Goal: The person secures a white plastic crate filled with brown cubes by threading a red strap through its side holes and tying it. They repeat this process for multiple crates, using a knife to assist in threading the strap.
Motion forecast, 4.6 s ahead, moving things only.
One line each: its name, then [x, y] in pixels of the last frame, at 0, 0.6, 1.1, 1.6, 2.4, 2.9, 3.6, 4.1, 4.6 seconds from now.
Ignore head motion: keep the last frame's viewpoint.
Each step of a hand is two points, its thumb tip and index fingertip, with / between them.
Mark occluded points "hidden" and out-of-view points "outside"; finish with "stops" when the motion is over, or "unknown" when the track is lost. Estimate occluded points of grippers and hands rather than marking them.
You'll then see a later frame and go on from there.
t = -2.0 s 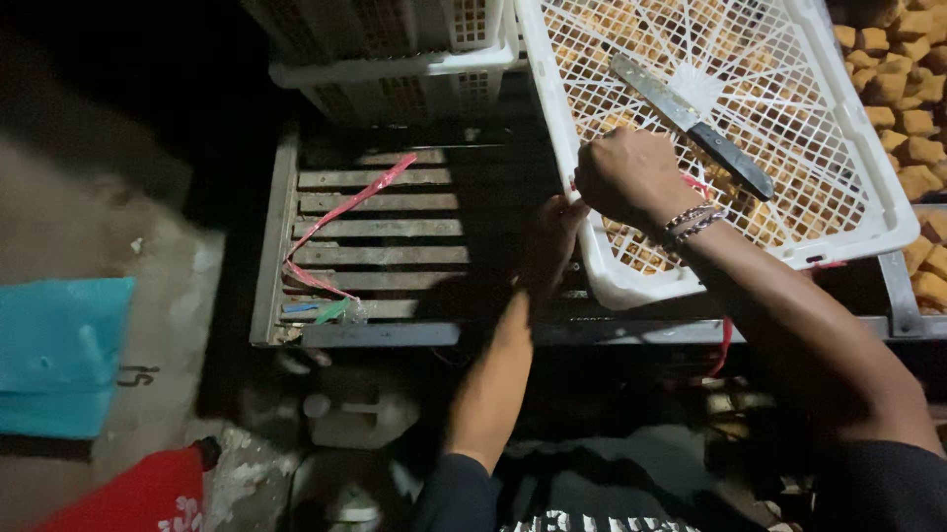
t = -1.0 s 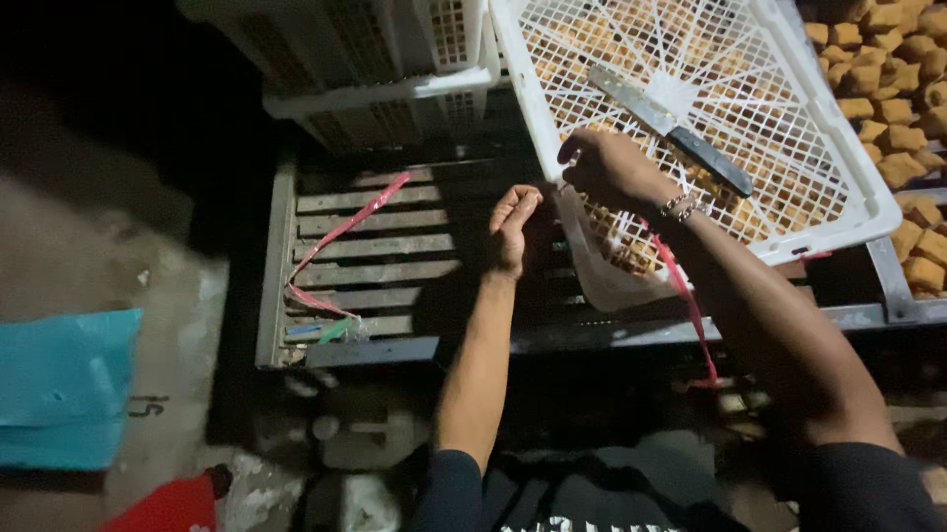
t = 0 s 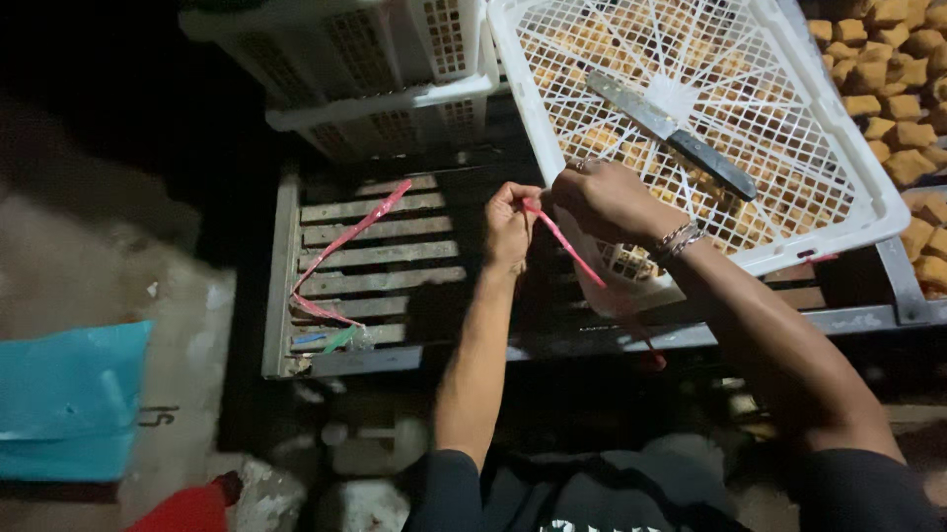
red plastic strap: [586, 269] [597, 302] [567, 296] [570, 279] [545, 289] [533, 289] [512, 270] [532, 261] [528, 260]
left hand: [541, 190]/[539, 190] [544, 193]/[542, 185] [525, 197]/[530, 207] [557, 201]/[556, 191] [532, 193]/[535, 206] [505, 190]/[523, 197] [531, 180]/[530, 181] [526, 201]/[524, 196] [513, 208]/[516, 208]
right hand: [567, 199]/[562, 191] [566, 178]/[554, 155] [604, 167]/[565, 149] [579, 178]/[564, 164] [550, 198]/[537, 183] [544, 173]/[523, 172] [540, 184]/[533, 181] [555, 193]/[530, 175] [547, 187]/[534, 175]

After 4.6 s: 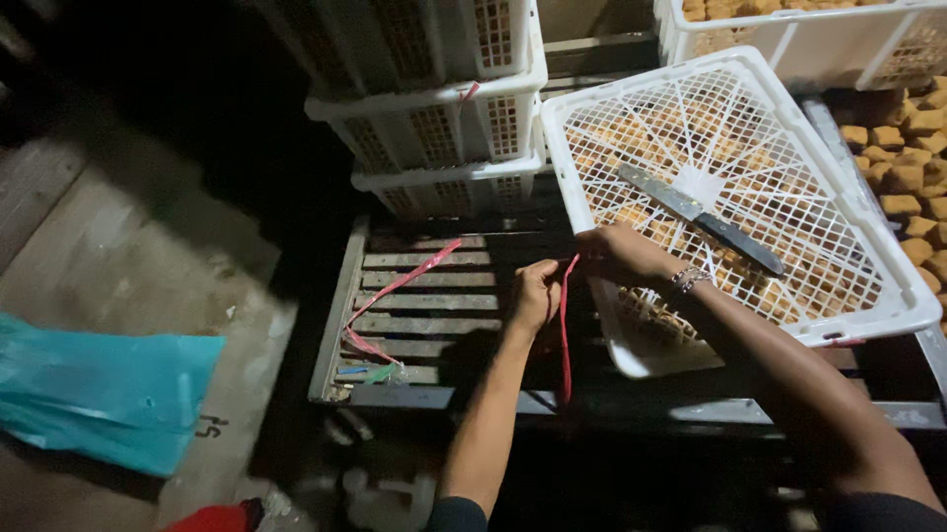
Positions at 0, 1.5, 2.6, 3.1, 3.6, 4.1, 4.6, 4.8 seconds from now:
white plastic crate with mesh lid, filled with brown cubes: [700, 192] [700, 192] [700, 192] [700, 192] [690, 209] [691, 212] [643, 225] [615, 251]
black-handled knife: [700, 217] [700, 217] [648, 314] [598, 362] [609, 222] stops
red plastic strap: [565, 328] [602, 356] [550, 402] [538, 394] [546, 418] [555, 442] [471, 400] [485, 392]
left hand: [555, 278]/[557, 278] [582, 270]/[585, 270] [565, 275]/[563, 276] [556, 271]/[553, 276] [580, 331]/[580, 335] [563, 310]/[562, 307] [460, 213]/[460, 215] [509, 240]/[509, 243]
right hand: [587, 262]/[576, 250] [580, 270]/[584, 281] [690, 381]/[666, 308] [638, 369]/[596, 327] [790, 234]/[836, 239] [845, 297]/[831, 306] [612, 385]/[614, 376] [512, 415]/[515, 392]

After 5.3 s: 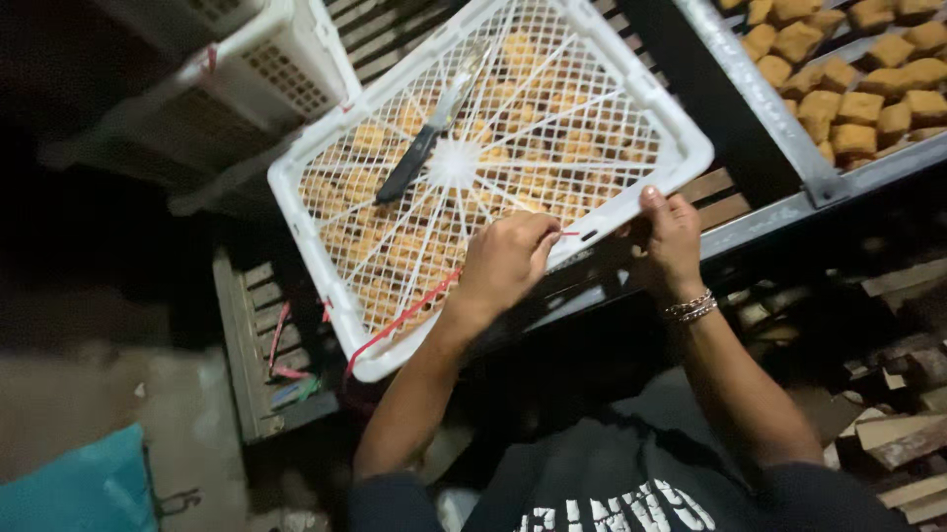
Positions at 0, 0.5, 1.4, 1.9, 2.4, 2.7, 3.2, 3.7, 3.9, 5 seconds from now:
red plastic strap: [414, 309] [425, 307] [400, 342] [599, 231] [579, 265] [598, 263] [668, 285] [702, 302] [627, 314] [684, 353]
left hand: [557, 235]/[557, 229] [569, 245]/[568, 239] [611, 215]/[589, 222] [597, 225]/[611, 208] [602, 215]/[607, 204] [610, 221]/[609, 213] [600, 219]/[594, 212] [600, 226]/[594, 219] [578, 202]/[574, 197] [580, 242]/[588, 228]
right hand: [652, 184]/[636, 204] [635, 202]/[624, 214] [613, 230]/[607, 218] [614, 236]/[605, 223] [622, 220]/[622, 218] [620, 224]/[622, 221] [643, 251]/[632, 250] [638, 225]/[612, 253] [623, 222]/[616, 252] [683, 296]/[638, 291]

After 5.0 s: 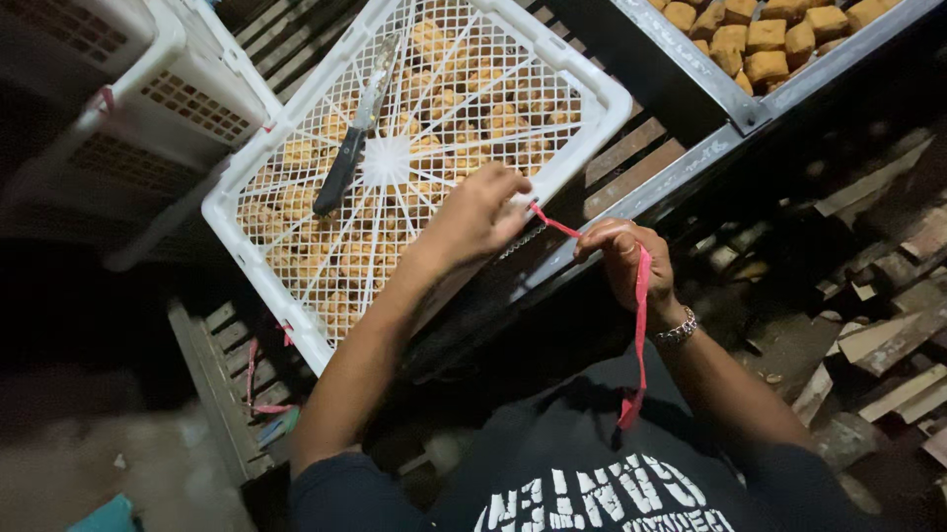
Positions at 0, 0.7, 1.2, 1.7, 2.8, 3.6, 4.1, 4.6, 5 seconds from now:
red plastic strap: [642, 296] [638, 241] [570, 273] [589, 262] [632, 251] [581, 214] [555, 207] [539, 217] [552, 214]
left hand: [525, 212]/[530, 197] [534, 198]/[531, 182] [556, 199]/[564, 185] [540, 197]/[549, 187] [554, 183]/[555, 186] [544, 196]/[551, 191] [521, 189]/[529, 182] [525, 192]/[519, 183] [516, 190]/[510, 172]
right hand: [628, 240]/[588, 246] [532, 221]/[525, 222] [560, 199]/[553, 191] [561, 202]/[561, 187] [581, 200]/[569, 222] [555, 204]/[545, 179] [546, 187]/[544, 182] [535, 193]/[538, 192] [546, 171]/[545, 155]

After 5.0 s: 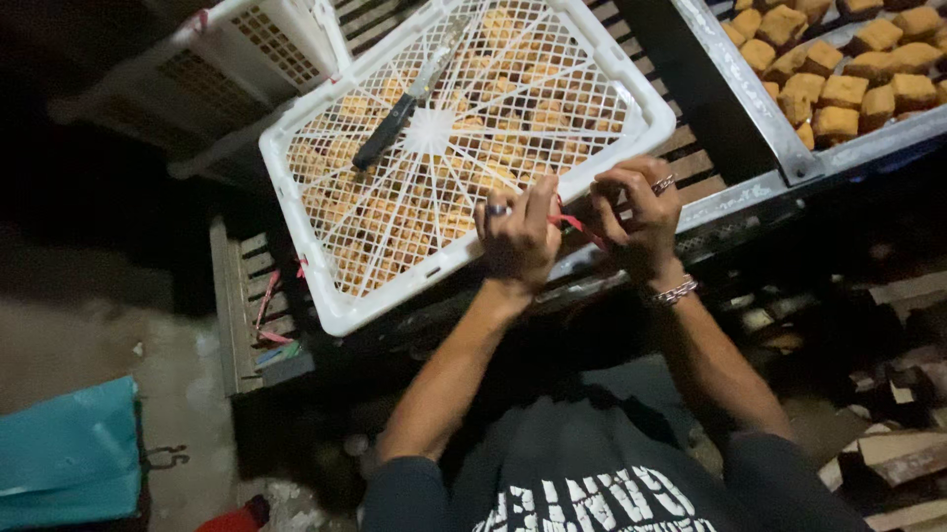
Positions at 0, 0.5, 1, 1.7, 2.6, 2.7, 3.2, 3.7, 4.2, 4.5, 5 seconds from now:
white plastic crate with mesh lid, filled with brown cubes: [432, 136] [432, 136] [432, 136] [432, 136] [432, 136] [432, 136] [432, 136] [432, 136] [442, 139] [428, 144] [429, 176]
black-handled knife: [410, 96] [410, 96] [410, 96] [410, 96] [433, 81] [408, 80] [585, 241] [526, 238] [412, 148] stops
red plastic strap: [584, 232] [580, 255] [551, 320] [572, 278] [567, 246] [566, 245] [558, 239] [478, 299] [383, 369] [333, 369] [544, 86]
left hand: [555, 200]/[552, 180] [550, 221]/[551, 200] [552, 282]/[549, 279] [567, 302]/[572, 301] [580, 260]/[573, 249] [579, 243]/[572, 232] [555, 254]/[556, 256] [560, 264]/[553, 270] [296, 350]/[289, 342] [288, 261]/[285, 248] [532, 82]/[534, 73]
right hand: [590, 188]/[592, 172] [586, 186]/[570, 182] [635, 177]/[633, 186] [582, 233]/[574, 240] [409, 130]/[420, 124] [421, 115]/[416, 98] [622, 293]/[614, 244] [576, 284]/[548, 239] [580, 64]/[587, 49] [636, 92]/[634, 113] [553, 38]/[550, 57]

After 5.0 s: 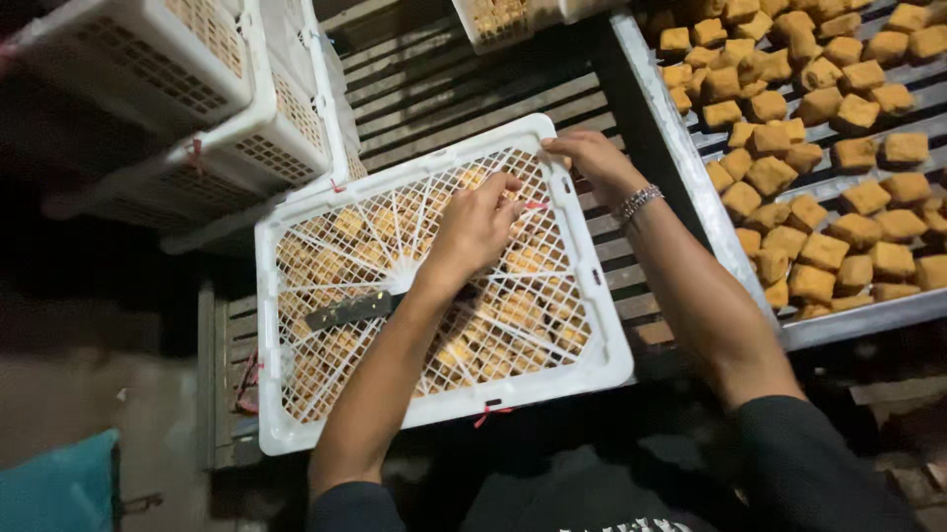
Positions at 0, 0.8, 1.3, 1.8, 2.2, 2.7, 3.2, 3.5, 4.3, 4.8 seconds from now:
red plastic strap: [530, 207] [411, 303] [438, 303] [547, 209] [473, 367] [604, 292] [614, 300] [612, 297] [677, 266] [676, 264]
left hand: [518, 203]/[521, 193] [530, 208]/[527, 211] [546, 217]/[535, 215] [539, 197]/[524, 214] [563, 181]/[558, 192] [553, 204]/[556, 199] [556, 202]/[555, 205] [553, 193]/[553, 200] [560, 199]/[556, 210] [565, 204]/[561, 204]
right hand: [547, 146]/[543, 160] [507, 158]/[505, 172] [550, 222]/[534, 221] [569, 189]/[565, 193] [563, 197]/[555, 198] [572, 193]/[566, 198] [566, 196]/[572, 189] [571, 196]/[572, 193] [577, 197]/[577, 216] [584, 194]/[571, 191]

